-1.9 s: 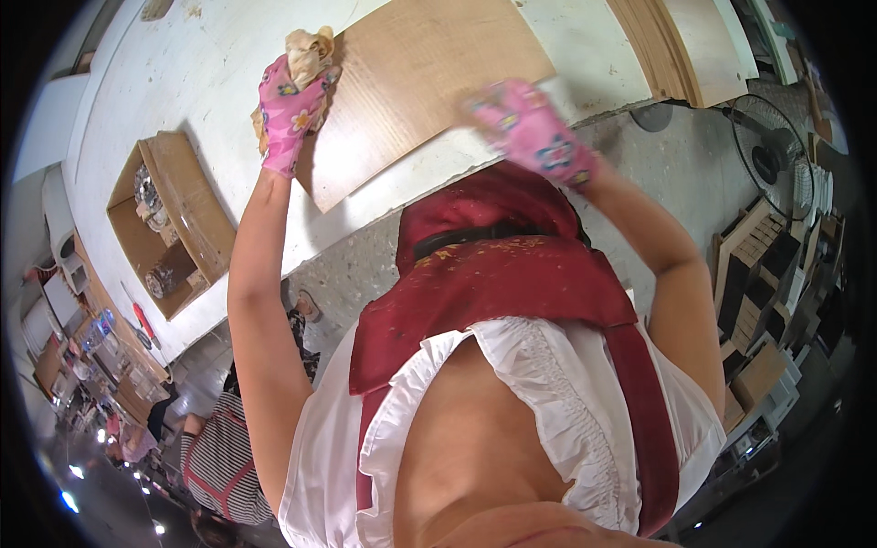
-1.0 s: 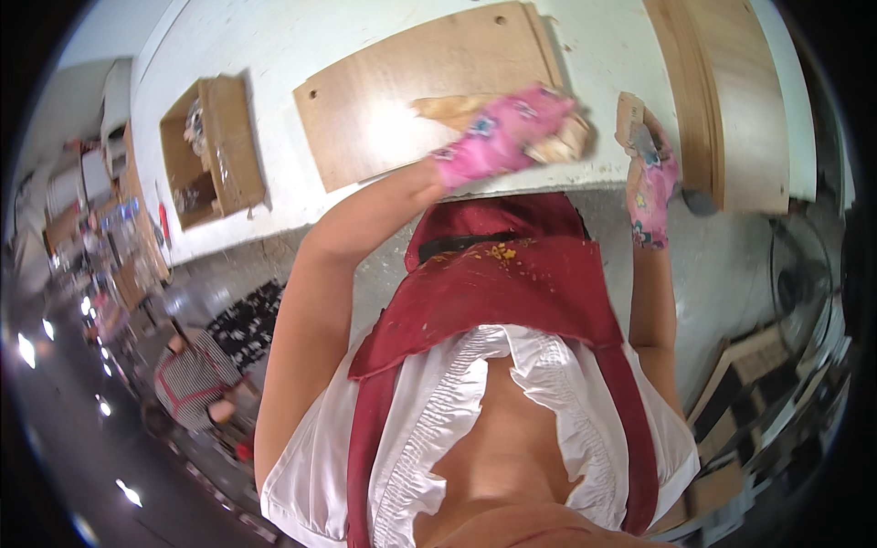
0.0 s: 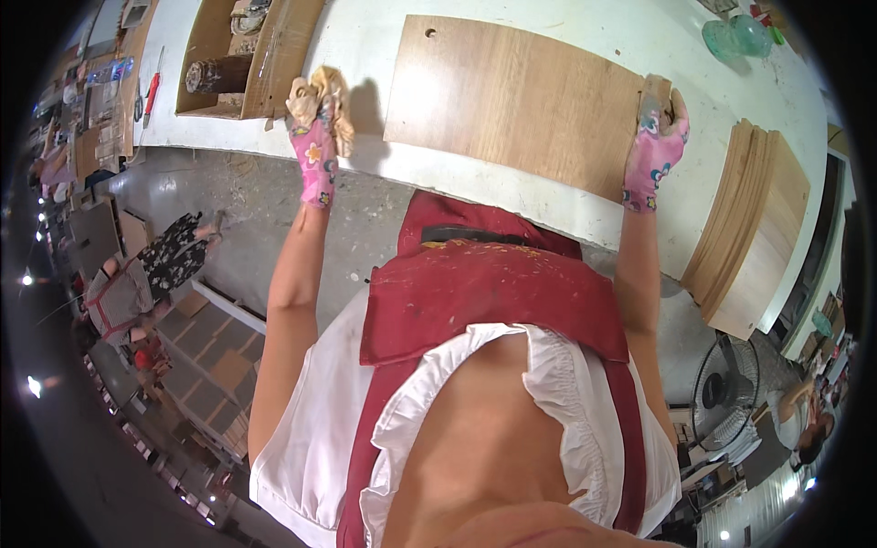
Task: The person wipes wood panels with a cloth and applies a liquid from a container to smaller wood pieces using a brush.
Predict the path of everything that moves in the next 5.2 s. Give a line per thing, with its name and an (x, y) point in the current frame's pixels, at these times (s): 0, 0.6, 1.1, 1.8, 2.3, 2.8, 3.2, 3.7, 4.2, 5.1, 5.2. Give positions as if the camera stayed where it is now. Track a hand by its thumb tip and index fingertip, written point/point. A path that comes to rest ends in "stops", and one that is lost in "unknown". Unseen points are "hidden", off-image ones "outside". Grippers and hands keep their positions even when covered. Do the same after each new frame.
crumpled beige cloth: (323, 104) (580, 72) (388, 77) (352, 80) (716, 117) (770, 197) (761, 240) (524, 35) (379, 54) (379, 69) (379, 69)
small tan sanding block: (656, 96) (675, 111) (673, 108) (621, 227) (685, 370) (708, 351) (715, 344) (696, 208) (588, 125) (444, 144) (439, 148)
wood panel with two holes: (518, 103) (518, 103) (534, 103) (548, 135) (729, 269) (758, 279) (778, 251) (772, 231) stops
left hand: (339, 104)/(335, 101) (599, 103)/(609, 52) (403, 88)/(401, 78) (362, 84)/(368, 70) (733, 137)/(737, 125) (759, 212)/(774, 203) (745, 240)/(766, 228) (536, 48)/(526, 32) (411, 70)/(354, 47) (413, 175)/(455, 137) (405, 173)/(453, 136)
right hand: (651, 107)/(672, 94) (672, 120)/(693, 117) (670, 121)/(688, 114) (619, 247)/(639, 233) (683, 382)/(693, 367) (709, 346)/(712, 347) (713, 352)/(721, 343) (704, 242)/(698, 209) (628, 135)/(578, 99) (531, 150)/(514, 114) (527, 152)/(510, 116)

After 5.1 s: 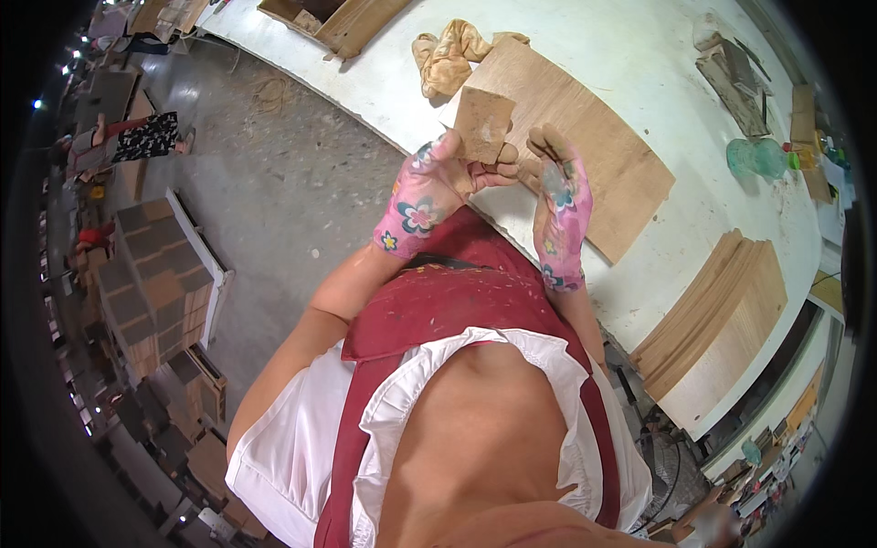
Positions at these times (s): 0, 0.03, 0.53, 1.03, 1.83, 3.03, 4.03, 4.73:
small tan sanding block: (482, 123) (476, 125) (400, 97) (306, 67) (273, 49) (268, 44) (275, 37) (289, 34)
left hand: (447, 133)/(492, 125) (440, 129)/(491, 125) (377, 106)/(425, 98) (297, 74)/(306, 68) (272, 61)/(268, 49) (260, 58)/(272, 45) (270, 50)/(263, 38) (281, 46)/(288, 37)
right hand: (550, 162)/(547, 132) (546, 162)/(542, 132) (483, 129)/(474, 110) (376, 64)/(378, 52) outside outside outside outside

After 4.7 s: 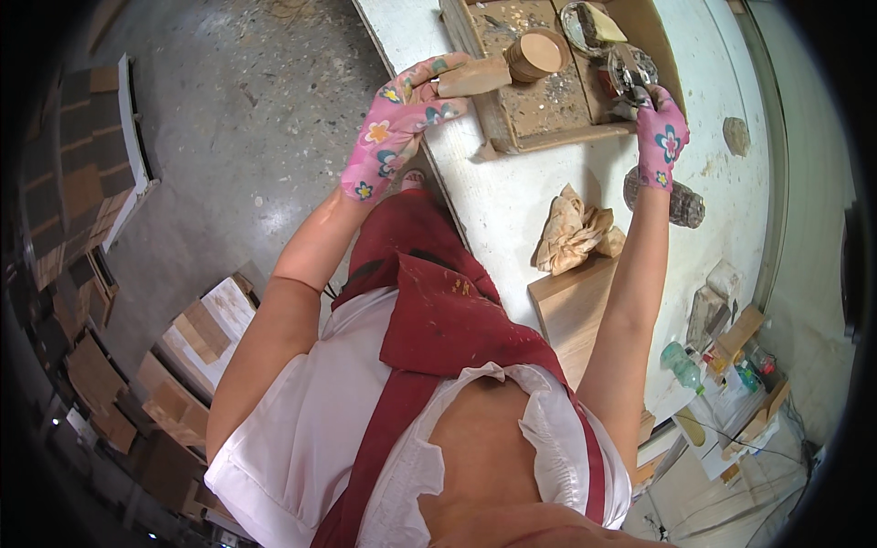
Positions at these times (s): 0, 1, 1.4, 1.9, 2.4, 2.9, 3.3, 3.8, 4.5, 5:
small tan sanding block: (473, 77) (484, 67) (499, 45) (515, 52) (519, 62) (518, 68) (522, 71) (521, 66) (509, 48) (532, 49)
flat paste-coated applicator: (632, 71) (570, 69) (575, 69) (570, 76) (601, 86) (568, 100) (557, 95) (592, 90) (595, 67) (598, 79)
left hand: (456, 95)/(458, 66) (470, 80)/(464, 43) (475, 66)/(469, 30) (494, 73)/(491, 38) (489, 82)/(485, 45) (493, 87)/(490, 49) (493, 93)/(486, 61) (485, 87)/(475, 59) (479, 67)/(469, 38) (506, 67)/(501, 32)
right hand: (640, 90)/(647, 88) (592, 80)/(593, 73) (595, 97)/(593, 87) (586, 101)/(580, 91) (601, 115)/(600, 98) (589, 132)/(588, 111) (577, 127)/(576, 109) (600, 117)/(602, 101) (610, 84)/(605, 77) (602, 104)/(599, 95)

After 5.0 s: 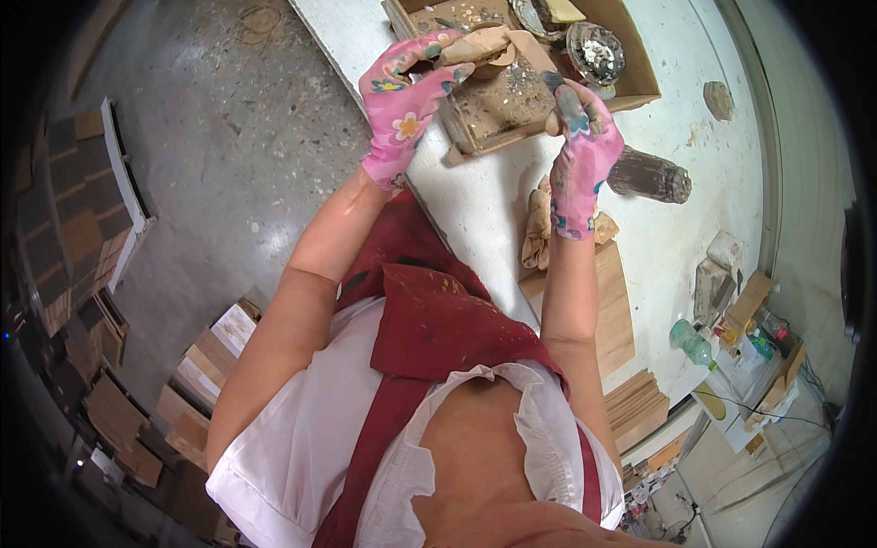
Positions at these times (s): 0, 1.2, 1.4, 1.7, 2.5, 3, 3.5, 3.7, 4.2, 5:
small tan sanding block: (473, 47) (473, 57) (476, 59) (477, 61) (479, 62) (469, 57) (491, 79) (498, 79) (494, 85) (500, 87)
flat paste-coated applicator: (541, 64) (523, 85) (543, 86) (558, 83) (557, 91) (579, 94) (558, 88) (595, 98) (578, 104) (576, 107)
left hand: (449, 70)/(438, 36) (441, 77)/(430, 51) (444, 81)/(432, 52) (449, 84)/(437, 55) (446, 83)/(438, 56) (446, 82)/(442, 55) (462, 103)/(452, 77) (463, 101)/(469, 84) (460, 103)/(463, 73) (461, 102)/(468, 77)
right hand: (557, 89)/(555, 80) (554, 109)/(549, 100) (560, 113)/(559, 101) (569, 116)/(570, 99) (570, 117)/(564, 108) (588, 128)/(586, 113) (556, 120)/(560, 105) (591, 132)/(589, 117) (578, 134)/(572, 124) (579, 136)/(574, 126)

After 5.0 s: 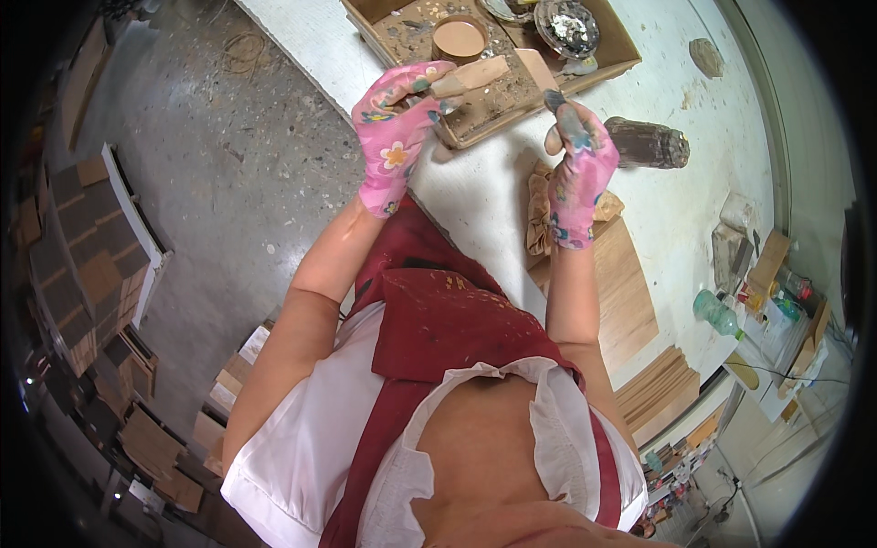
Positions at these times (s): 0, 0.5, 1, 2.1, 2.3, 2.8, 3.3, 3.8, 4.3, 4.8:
small tan sanding block: (469, 77) (468, 77) (459, 69) (465, 81) (467, 81) (429, 74) (416, 82) (397, 81) (363, 112) (462, 154)
dark stained plastic cup: (648, 144) (648, 144) (648, 144) (648, 144) (648, 144) (648, 144) (648, 144) (682, 150) (460, 32) (459, 49)
flat paste-coated applicator: (544, 82) (505, 99) (503, 93) (524, 89) (501, 103) (577, 28) (563, 20) (563, 20) hidden hidden
left hand: (434, 98)/(435, 72) (438, 98)/(439, 67) (432, 94)/(424, 69) (432, 102)/(424, 74) (431, 98)/(431, 75) (415, 97)/(395, 71) (404, 107)/(387, 85) (380, 109)/(366, 82) (358, 135)/(340, 112) (433, 180)/(431, 138)
right hand: (559, 112)/(553, 103) (541, 121)/(537, 109) (536, 135)/(529, 107) (545, 121)/(542, 103) (544, 132)/(532, 109) (596, 33)/(598, 29) (610, 65)/(640, 49) (692, 149)/(729, 149) (463, 13)/outside (486, 209)/(504, 152)

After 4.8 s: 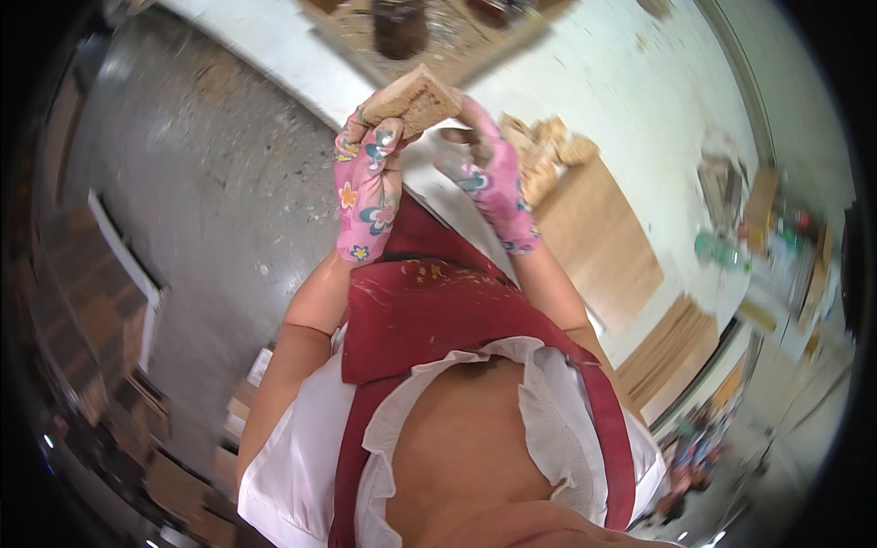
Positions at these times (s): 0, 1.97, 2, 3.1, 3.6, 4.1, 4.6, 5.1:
crumpled beige cloth: (545, 151) (590, 299) (588, 299) (529, 218) (573, 158) (550, 180) (532, 229) (587, 196)
small tan sanding block: (415, 101) (542, 230) (541, 231) (633, 182) (623, 178) stops
left hand: (390, 128)/(384, 95) (590, 301)/(602, 280) (590, 304)/(602, 282) (530, 219)/(516, 195) (570, 153)/(565, 134) (543, 172)/(540, 156) (511, 236)/(517, 211) (583, 195)/(587, 161)
right hand: (447, 147)/(457, 95) (549, 244)/(549, 218) (547, 244)/(547, 218) (633, 186)/(641, 180) (621, 186)/(626, 178) (622, 183)/(628, 175) stops

